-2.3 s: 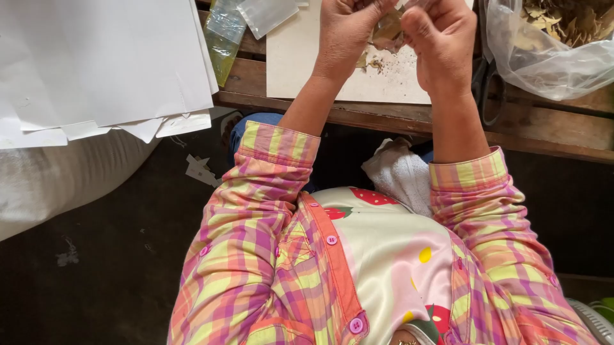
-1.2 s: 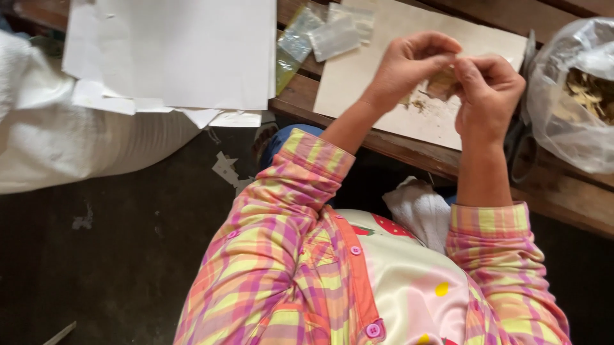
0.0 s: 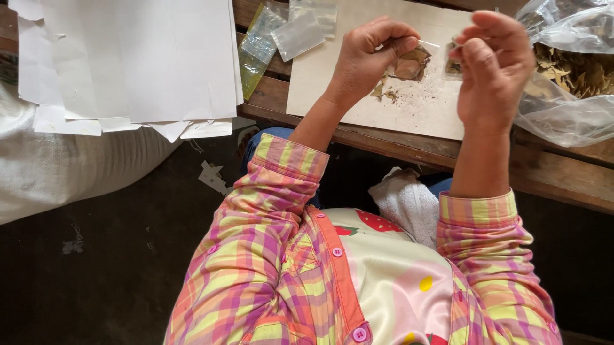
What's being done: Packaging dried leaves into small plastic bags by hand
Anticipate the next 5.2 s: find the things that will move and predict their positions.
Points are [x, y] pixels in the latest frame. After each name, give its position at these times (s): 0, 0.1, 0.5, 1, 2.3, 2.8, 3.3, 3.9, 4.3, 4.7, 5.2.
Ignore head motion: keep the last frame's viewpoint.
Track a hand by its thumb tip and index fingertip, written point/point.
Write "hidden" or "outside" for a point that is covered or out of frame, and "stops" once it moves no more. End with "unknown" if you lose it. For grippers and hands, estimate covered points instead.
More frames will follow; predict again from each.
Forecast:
small clear plastic bag of leaves: [411, 62] [413, 65] [410, 72] [416, 64] [420, 69] [414, 82] [412, 86] [409, 80] [404, 66] [469, 98] [463, 106]
left hand: [417, 43]/[417, 42] [418, 47]/[419, 46] [424, 55]/[420, 54] [421, 49]/[423, 51] [410, 54]/[411, 49] [430, 61]/[432, 61] [397, 57]/[405, 61] [417, 64]/[412, 70] [409, 56]/[409, 57] outside/[307, 15] [270, 19]/[265, 21]
right hand: [470, 40]/[479, 21] [443, 53]/[443, 28] [418, 53]/[425, 52] [427, 55]/[426, 51] [432, 57]/[433, 61] [433, 63]/[437, 62] [430, 68]/[433, 67] [434, 65]/[427, 65] [440, 53]/[448, 38] [480, 83]/[477, 80] [477, 89]/[470, 86]

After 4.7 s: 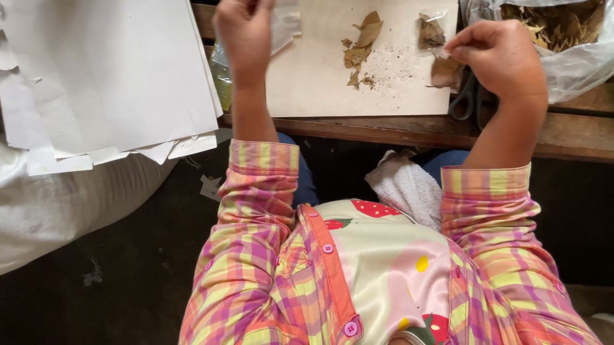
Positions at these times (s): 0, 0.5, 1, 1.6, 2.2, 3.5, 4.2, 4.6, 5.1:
small clear plastic bag of leaves: [445, 70] [440, 79] [435, 80] stops
small clear plastic bag: hidden hidden hidden hidden hidden [308, 37] [368, 80] [359, 84] [355, 91]
left hand: outside/[265, 16] [234, 25]/[230, 28] [251, 48]/[249, 39] [262, 59]/[250, 41] [252, 49]/[256, 47] [310, 30]/[311, 33] [372, 65]/[377, 69] [373, 67]/[360, 74] [375, 69]/[356, 74]
right hand: [451, 53]/[447, 50] [451, 59]/[443, 57] [467, 25]/[476, 31] [478, 25]/[502, 29] [447, 38]/[451, 50] [541, 167]/[569, 144] [362, 87]/[367, 90] [352, 91]/[356, 100] [353, 88]/[357, 93]

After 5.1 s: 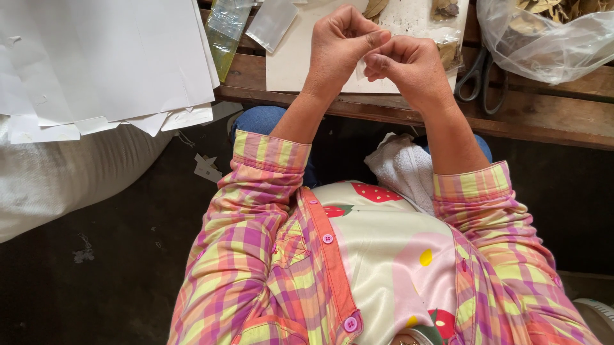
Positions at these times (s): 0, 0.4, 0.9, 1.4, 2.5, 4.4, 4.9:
small clear plastic bag: [367, 59] [375, 42] [377, 34] [379, 47] [403, 44] hidden [317, 6]
left hand: [392, 34]/[370, 40] [379, 14]/[391, 16] [386, 29]/[375, 32] [389, 28]/[387, 31] [396, 42]/[406, 18] outside outside
right hand: [366, 56]/[369, 63] [380, 44]/[381, 47] [389, 32]/[398, 17] [371, 50]/[380, 46] [421, 18]/[395, 38] [383, 16]/[367, 11] [385, 46]/[363, 50]

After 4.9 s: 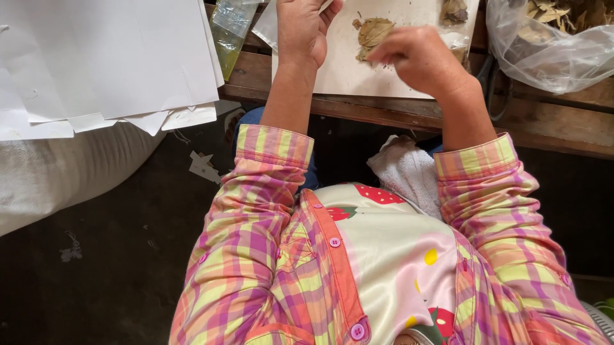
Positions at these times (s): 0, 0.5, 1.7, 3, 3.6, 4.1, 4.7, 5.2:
small clear plastic bag: [327, 5] hidden [389, 18] hidden [366, 0] [380, 16] [383, 17] [360, 1]
dried bay leaf: [377, 30] [376, 29] [405, 15] hidden hidden hidden hidden hidden
brown dried bay leaf: [370, 42] [370, 42] [370, 42] [370, 42] [396, 30] outside [388, 18] hidden
left hand: outside outside [374, 12]/[380, 7] outside outside [369, 1]/outside [376, 3]/[382, 2] outside
right hand: [394, 48]/[372, 52] [381, 38]/[383, 15] [418, 13]/[411, 3] outside [409, 17]/[412, 16] outside/[479, 13] [399, 14]/[412, 12] [385, 11]/outside

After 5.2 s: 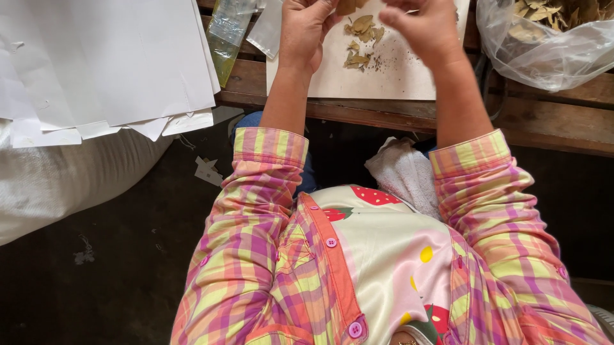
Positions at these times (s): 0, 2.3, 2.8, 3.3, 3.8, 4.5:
small clear plastic bag: [351, 6] [349, 5] [351, 7] [352, 4] [354, 6] [378, 15]
dried leaf fragments: [359, 56] [367, 58] [371, 54] [361, 51] [381, 52] outside
left hand: outside outside outside outside outside [369, 6]/[373, 1]
right hand: [378, 15]/[384, 1] [362, 48]/[357, 54] [399, 44]/[375, 51] [353, 62]/[352, 46] [381, 62]/[379, 46] [411, 1]/outside

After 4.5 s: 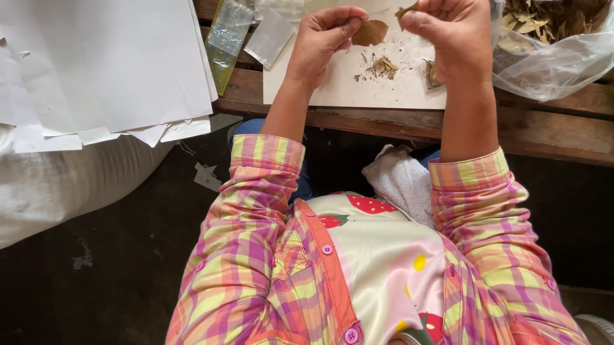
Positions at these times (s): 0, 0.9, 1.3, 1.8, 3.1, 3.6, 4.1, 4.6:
small clear plastic bag: [370, 30] [362, 24] [365, 25] [368, 31] [360, 23] [359, 24] [356, 24] [354, 29]
dried leaf fragments: [406, 14] [378, 65] [373, 69] [373, 69] [373, 66] [376, 57] [363, 57] [374, 60]
left hand: [361, 20]/[365, 17] [348, 15]/[347, 11] [352, 16]/[353, 9] [360, 20]/[364, 17] [347, 12]/[344, 11] [346, 14]/[340, 11] [345, 12]/[338, 15] [345, 19]/[342, 15]
right hand: [400, 17]/[414, 12] [383, 72]/[386, 60] [390, 62]/[384, 60] [384, 21]/[397, 17] [385, 68]/[378, 71] [371, 66]/[378, 50] [367, 45]/[359, 37] [378, 71]/[374, 49]

